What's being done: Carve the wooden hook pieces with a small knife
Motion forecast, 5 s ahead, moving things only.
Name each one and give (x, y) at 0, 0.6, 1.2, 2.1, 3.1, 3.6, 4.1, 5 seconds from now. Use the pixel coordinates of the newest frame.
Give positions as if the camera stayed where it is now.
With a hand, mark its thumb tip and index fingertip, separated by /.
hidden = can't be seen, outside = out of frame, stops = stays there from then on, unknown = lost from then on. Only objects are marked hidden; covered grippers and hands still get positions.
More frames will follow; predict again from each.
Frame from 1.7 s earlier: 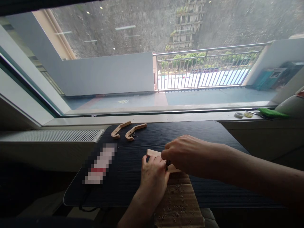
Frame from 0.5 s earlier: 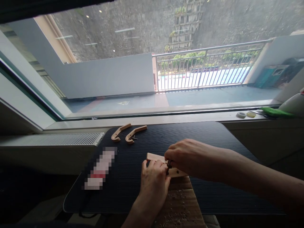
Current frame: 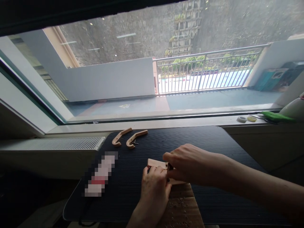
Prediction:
small black-handled tool: (170, 167) (170, 172) (171, 175) hidden hidden hidden hidden hidden
right hand: (172, 171)/(173, 168) (178, 169)/(180, 174) (181, 173)/(180, 177) (174, 173)/(175, 175) (169, 174)/(172, 173) (175, 172)/(175, 175) (177, 179)/(174, 180) (174, 179)/(176, 184)

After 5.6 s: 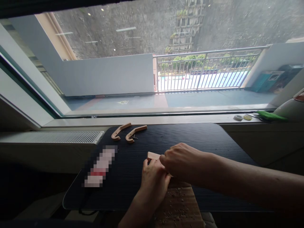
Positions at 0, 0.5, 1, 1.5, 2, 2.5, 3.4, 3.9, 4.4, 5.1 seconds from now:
right hand: (174, 169)/(171, 168) (174, 170)/(174, 174) (173, 167)/(172, 168) (172, 169)/(171, 171) (174, 169)/(171, 167) (176, 171)/(175, 175) (175, 170)/(175, 175) (175, 166)/(174, 169) (174, 167)/(170, 167) (175, 164)/(176, 169)

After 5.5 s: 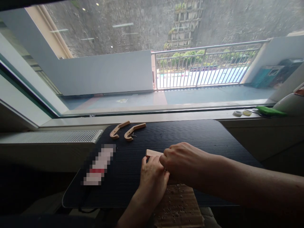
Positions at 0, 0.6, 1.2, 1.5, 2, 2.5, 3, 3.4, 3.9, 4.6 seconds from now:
small black-handled tool: hidden hidden hidden (165, 167) (165, 165) hidden hidden hidden (168, 154) (168, 153)
wooden hook piece: hidden hidden (169, 171) (170, 170) (170, 170) (169, 170) (169, 171) (170, 170) (162, 168) (162, 169)
left hand: (165, 168)/(168, 166) (167, 169)/(168, 164) (165, 169)/(168, 165) (165, 170)/(167, 168) (166, 170)/(168, 167) (166, 170)/(167, 168) (167, 170)/(169, 166) (167, 170)/(167, 170) (156, 172)/(154, 157) (155, 172)/(156, 162)
right hand: (172, 166)/(172, 171) (172, 163)/(173, 167) (171, 164)/(172, 168) (171, 161)/(174, 165) (172, 163)/(170, 167) (168, 161)/(168, 164) (168, 162)/(171, 165) (163, 160)/(167, 162) (169, 160)/(161, 148) (171, 157)/(165, 147)

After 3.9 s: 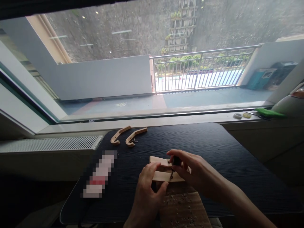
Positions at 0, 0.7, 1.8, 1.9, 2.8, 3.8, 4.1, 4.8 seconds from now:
small black-handled tool: (176, 162) (176, 161) (183, 166) (184, 167) (180, 168) (171, 180) (171, 178) hidden
wooden hook piece: (169, 177) (169, 177) (176, 178) (176, 178) (176, 180) stops
left hand: (162, 181)/(160, 164) (161, 181)/(161, 169) (172, 181)/(172, 180) (171, 181)/(172, 180) (171, 178)/(174, 179) (170, 180)/(172, 179) (170, 180)/(172, 178) (170, 181)/(172, 176)
right hand: (177, 168)/(167, 155) (179, 165)/(171, 155) (183, 167)/(180, 165) (184, 168)/(181, 167) (180, 170)/(177, 170) (174, 170)/(177, 176) (176, 171)/(179, 175) (174, 172)/(177, 178)

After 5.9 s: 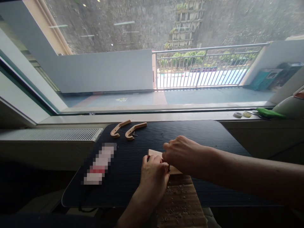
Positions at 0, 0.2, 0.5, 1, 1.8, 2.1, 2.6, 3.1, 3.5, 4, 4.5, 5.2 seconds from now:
right hand: (173, 159)/(173, 164) (173, 161)/(175, 164) (174, 162)/(175, 165) (173, 161)/(172, 164) (177, 160)/(175, 165) (179, 160)/(177, 162) (177, 163)/(175, 167) (175, 161)/(177, 164) (178, 163)/(176, 167) (172, 162)/(177, 162) (176, 164)/(174, 168) (178, 163)/(174, 166)

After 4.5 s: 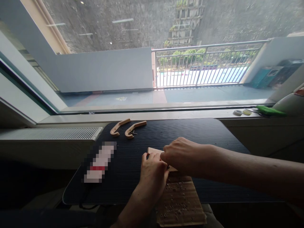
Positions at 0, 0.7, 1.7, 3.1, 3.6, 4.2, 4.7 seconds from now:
small black-handled tool: (169, 164) (169, 163) (169, 153) hidden (167, 164) (167, 165) (169, 163)
right hand: (175, 162)/(173, 166) (177, 160)/(172, 163) (170, 150)/(171, 153) (177, 173)/(173, 173) (167, 159)/(168, 156) (171, 161)/(175, 162) (176, 159)/(176, 164)

